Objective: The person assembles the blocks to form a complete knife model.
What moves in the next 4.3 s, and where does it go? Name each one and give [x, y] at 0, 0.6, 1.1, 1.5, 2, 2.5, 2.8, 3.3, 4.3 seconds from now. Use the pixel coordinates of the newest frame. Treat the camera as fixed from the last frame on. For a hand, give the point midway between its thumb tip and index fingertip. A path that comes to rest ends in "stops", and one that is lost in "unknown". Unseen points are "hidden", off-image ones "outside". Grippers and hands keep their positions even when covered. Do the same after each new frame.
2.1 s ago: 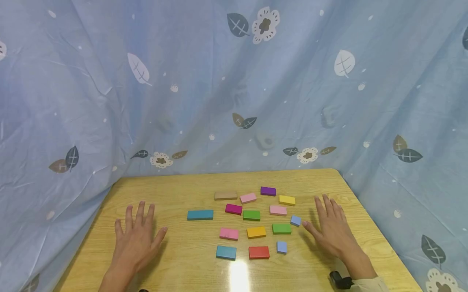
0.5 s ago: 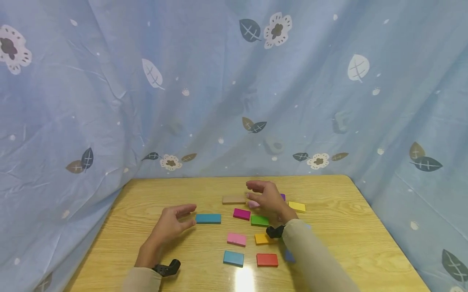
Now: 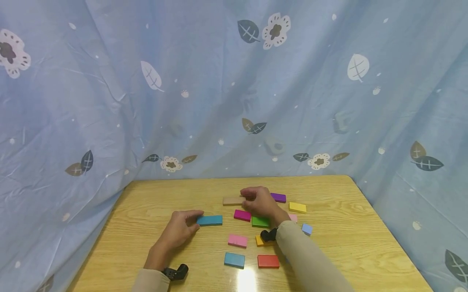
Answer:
long teal block: [210, 221] [196, 219] [196, 223] stops
long natural wood block: [234, 201] [234, 201] [226, 225] [230, 224] [224, 225] stops
green block: [260, 221] [260, 221] [260, 221] [260, 221] [260, 221] [260, 221] [260, 221] [275, 213] [278, 209]
left hand: [202, 221] [186, 219] [186, 223] [190, 224] stops
right hand: [242, 200] [245, 200] [236, 224] [239, 224] [234, 225] [233, 225] [235, 224] [254, 220] [249, 213]

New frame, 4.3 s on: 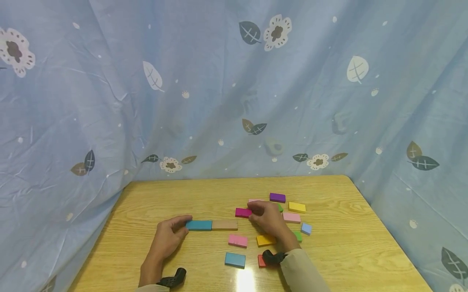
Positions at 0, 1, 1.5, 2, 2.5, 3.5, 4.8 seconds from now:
magenta block: [244, 213] [254, 220] [248, 224] stops
light pink block: [254, 201] [254, 201] [254, 201] [254, 201] [254, 201] [257, 202] [268, 224]
right hand: [249, 213] [261, 221] [254, 224] [251, 224] [251, 222] [267, 204] [276, 224]

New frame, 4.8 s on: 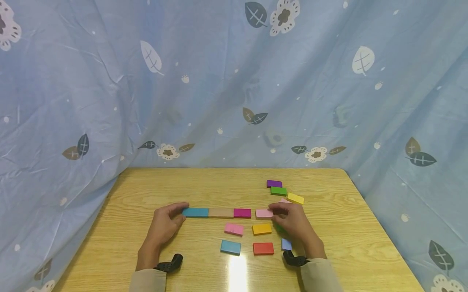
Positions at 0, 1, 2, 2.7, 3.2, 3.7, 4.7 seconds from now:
yellow block: [295, 198] [295, 198] [295, 198] [296, 199] [296, 199] [296, 202] [282, 213]
right hand: [272, 215] [266, 214] [298, 197] [305, 199] [304, 200] [304, 202] [289, 211]

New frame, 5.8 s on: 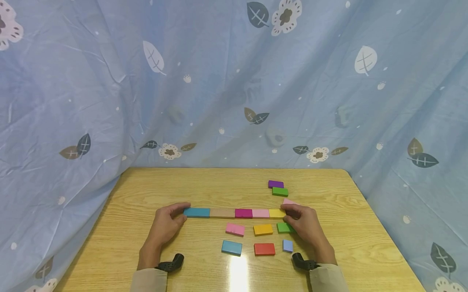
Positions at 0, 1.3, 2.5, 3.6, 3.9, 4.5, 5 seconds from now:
bright pink block: [235, 230] [235, 230] [235, 230] [241, 226] [247, 228] [249, 225] [248, 223]
right hand: [284, 214] [271, 216] [243, 231] [247, 227] [254, 229] [255, 227] [251, 227]

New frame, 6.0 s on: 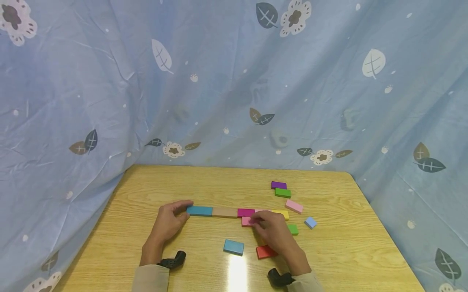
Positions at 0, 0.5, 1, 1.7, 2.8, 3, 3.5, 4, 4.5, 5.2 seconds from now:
short teal-blue block: [234, 247] [234, 247] [234, 247] [234, 248] [232, 222] stops
right hand: [253, 225] [260, 232] [248, 245] [241, 252] [236, 224] [235, 224] [234, 224] [245, 217] [295, 203] [310, 206]

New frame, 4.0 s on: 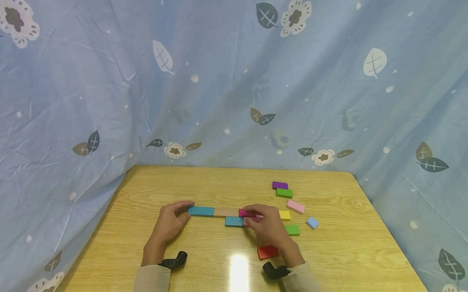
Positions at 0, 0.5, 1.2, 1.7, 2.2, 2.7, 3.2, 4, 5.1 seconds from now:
light pink block: [295, 207] [295, 207] [295, 207] [297, 206] [297, 207] [298, 207] [294, 207] [238, 234] [232, 232]
right hand: [246, 217] [296, 203] [311, 206] [305, 207] [304, 208] [307, 207] [303, 208] [246, 233] [236, 234]

